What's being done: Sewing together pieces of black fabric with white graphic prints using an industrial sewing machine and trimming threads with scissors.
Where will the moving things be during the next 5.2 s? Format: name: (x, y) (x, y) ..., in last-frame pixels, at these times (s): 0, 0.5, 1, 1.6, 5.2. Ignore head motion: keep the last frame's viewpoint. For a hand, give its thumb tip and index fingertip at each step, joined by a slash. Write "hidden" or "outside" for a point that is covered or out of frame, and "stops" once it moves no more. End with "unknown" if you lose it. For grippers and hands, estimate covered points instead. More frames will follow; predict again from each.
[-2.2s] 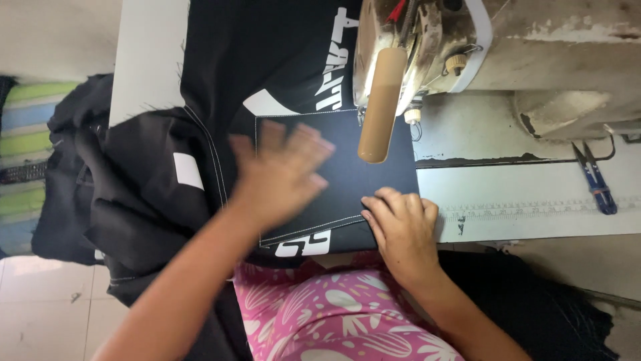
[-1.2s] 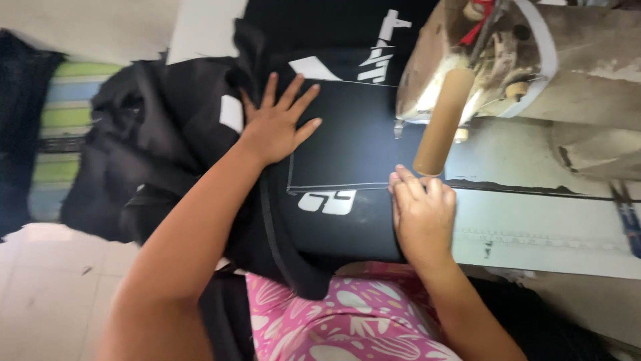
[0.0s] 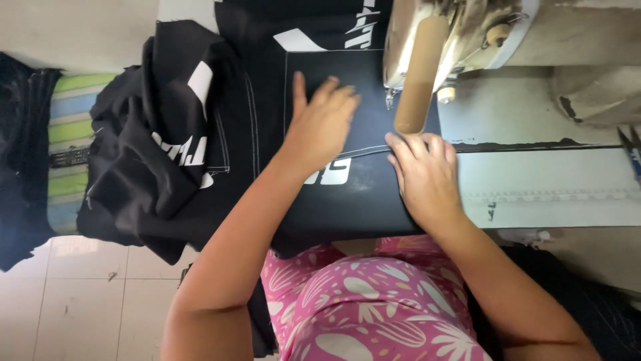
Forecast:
black garment with white prints and pocket: (298, 110) (302, 104) (301, 103) (301, 105) (300, 67)
left hand: (353, 122)/(363, 97) (358, 146)/(381, 128) (359, 146)/(380, 138) (363, 155)/(386, 146) (368, 111)/(381, 100)

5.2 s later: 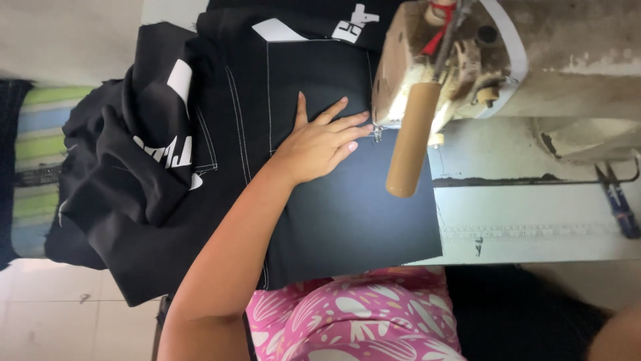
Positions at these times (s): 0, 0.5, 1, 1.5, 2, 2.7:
black garment with white prints and pocket: (284, 98) (284, 95) (283, 110) (285, 175) (318, 220) (313, 214)
left hand: (355, 145)/(368, 132) (356, 150)/(368, 132) (333, 136)/(344, 115) (242, 189)/(232, 186) (262, 198)/(251, 162) (229, 172)/(221, 140)

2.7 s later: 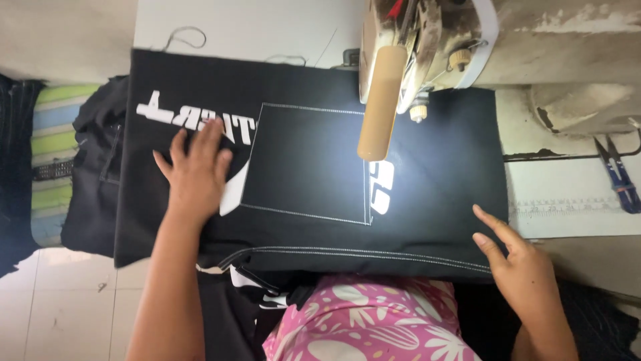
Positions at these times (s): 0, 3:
left hand: (226, 152)/(217, 121) (332, 129)/(341, 96)
right hand: (478, 238)/(476, 209) (446, 259)/(465, 224)

